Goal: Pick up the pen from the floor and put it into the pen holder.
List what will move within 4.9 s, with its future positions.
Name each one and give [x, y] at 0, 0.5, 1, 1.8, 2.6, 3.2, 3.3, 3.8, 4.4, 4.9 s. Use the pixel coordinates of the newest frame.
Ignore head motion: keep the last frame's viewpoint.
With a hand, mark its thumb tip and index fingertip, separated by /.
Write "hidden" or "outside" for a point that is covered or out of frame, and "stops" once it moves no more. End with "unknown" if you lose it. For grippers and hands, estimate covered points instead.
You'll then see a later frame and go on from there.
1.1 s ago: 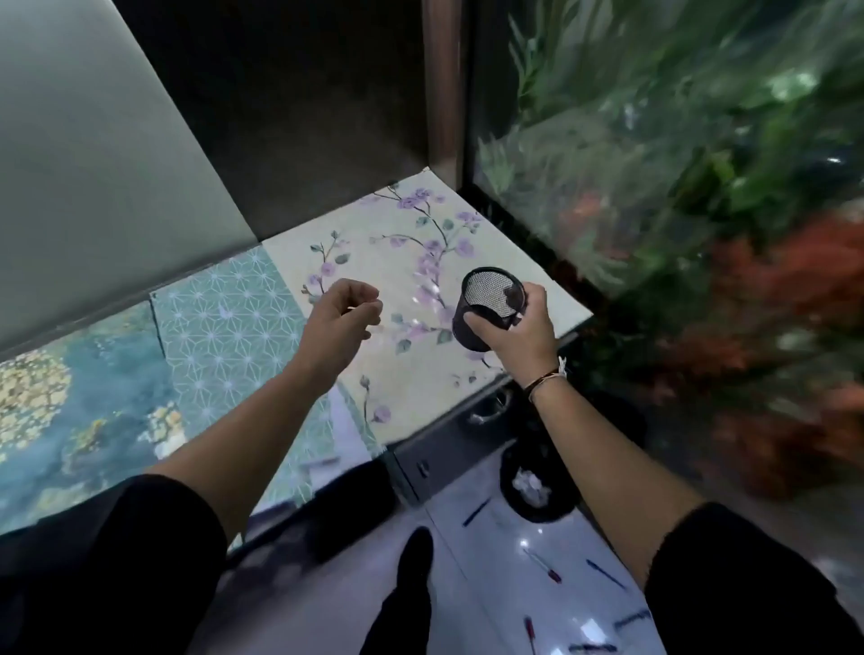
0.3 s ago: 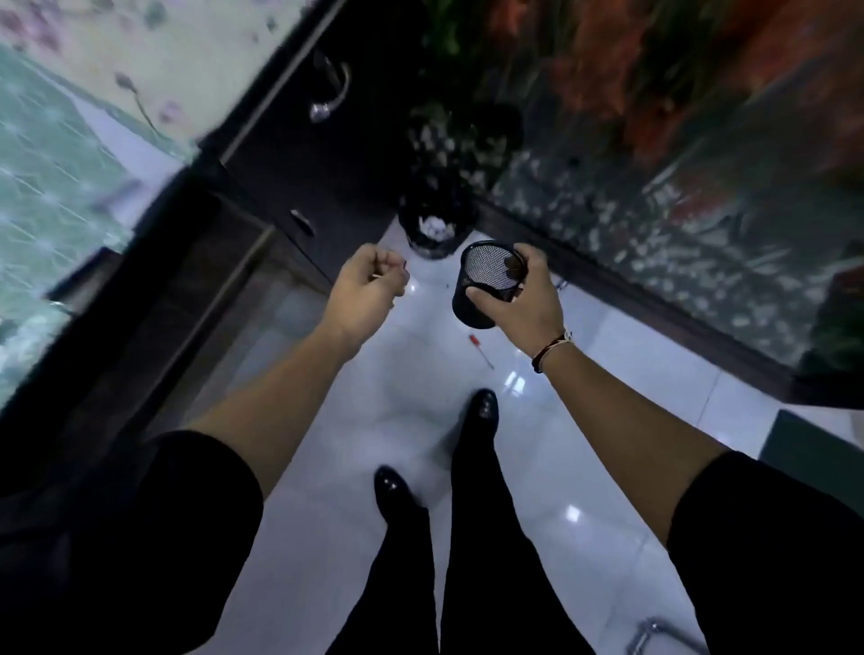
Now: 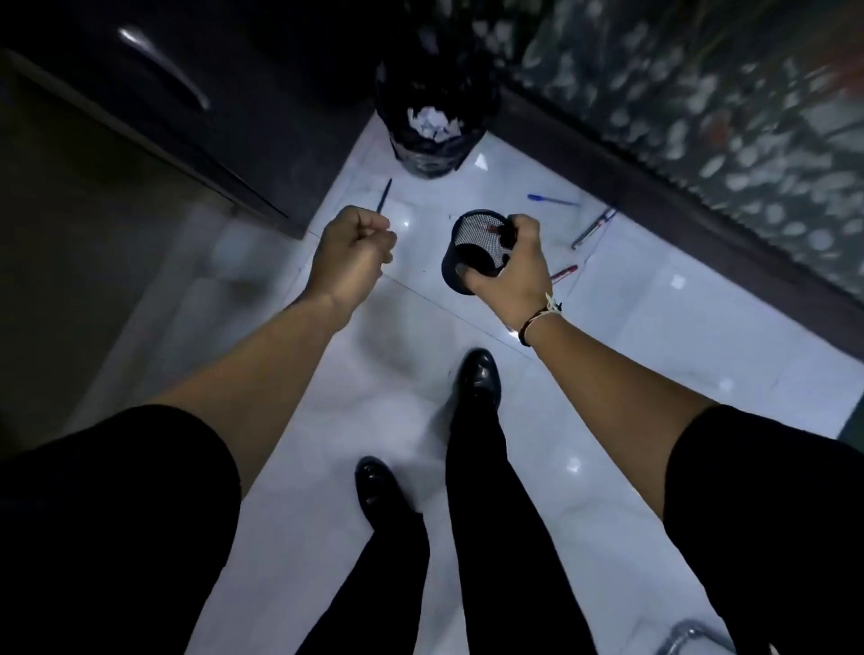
black mesh pen holder: [478, 251] [445, 246] stops
thin black pen: [385, 196] [385, 196] [392, 203] [429, 238] stops
white marker with red cap: [487, 301] [487, 301] [484, 297] [464, 233] [451, 240] stops
white marker with red cap: [476, 228] [476, 228] [476, 228] [476, 228] [476, 228] [523, 204] [502, 205] [441, 239] hidden hidden
red marker with green cap: [562, 275] [562, 275] [562, 275] [562, 275] [545, 264] [530, 255] [520, 246] [465, 246] hidden hidden
left hand: [388, 238]/[389, 229] [390, 231]/[385, 219] [386, 220]/[380, 219] [435, 240]/[438, 239] [499, 240]/[508, 227] [518, 206]/[524, 187] [507, 191]/[511, 173] [446, 228]/[444, 217] [527, 210]/[530, 199] [530, 214]/[533, 207]
right hand: [457, 268]/[503, 225] [436, 263]/[459, 233] [481, 297]/[497, 288] [470, 221]/[482, 204] [535, 274]/[559, 273] [535, 256]/[535, 256] [525, 246]/[525, 248] [463, 237]/[473, 238] [570, 229]/[593, 230] [565, 242]/[570, 248]

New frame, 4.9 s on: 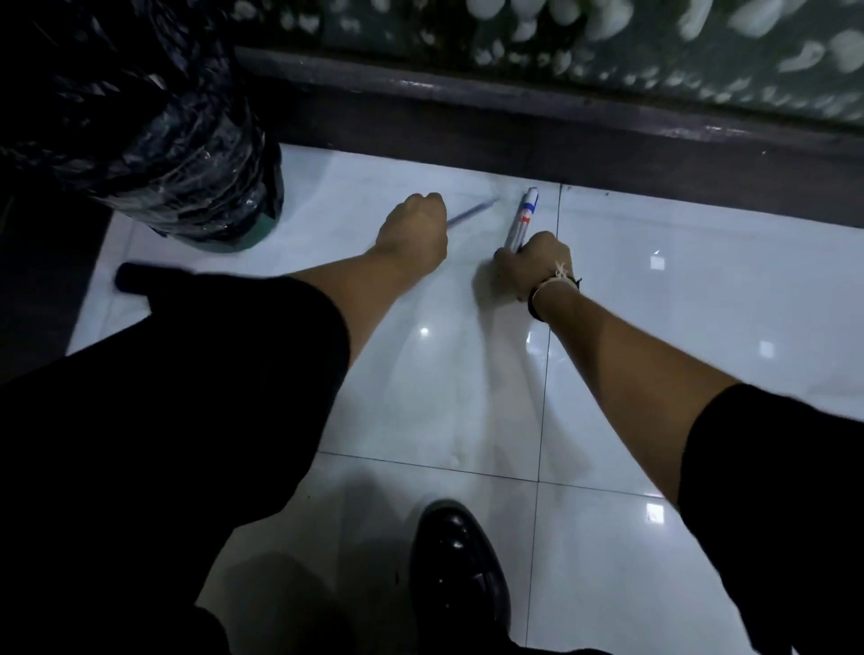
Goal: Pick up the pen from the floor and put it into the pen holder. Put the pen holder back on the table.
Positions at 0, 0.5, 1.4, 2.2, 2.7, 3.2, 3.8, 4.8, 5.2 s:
blue ballpoint pen: [463, 216] [278, 202] [274, 371] stops
white marker with blue cap: [521, 223] [371, 225] [290, 348] stops
left hand: [425, 229]/[426, 217] [241, 196]/[250, 197] [425, 393]/[430, 368] [472, 424]/[465, 430] [459, 331]/[456, 318] outside outside unknown
right hand: [506, 251]/[519, 258] [323, 275]/[327, 274] [488, 310]/[473, 293] [554, 270]/[569, 254] [531, 276]/[520, 282] outside [228, 381]/[284, 261] unknown

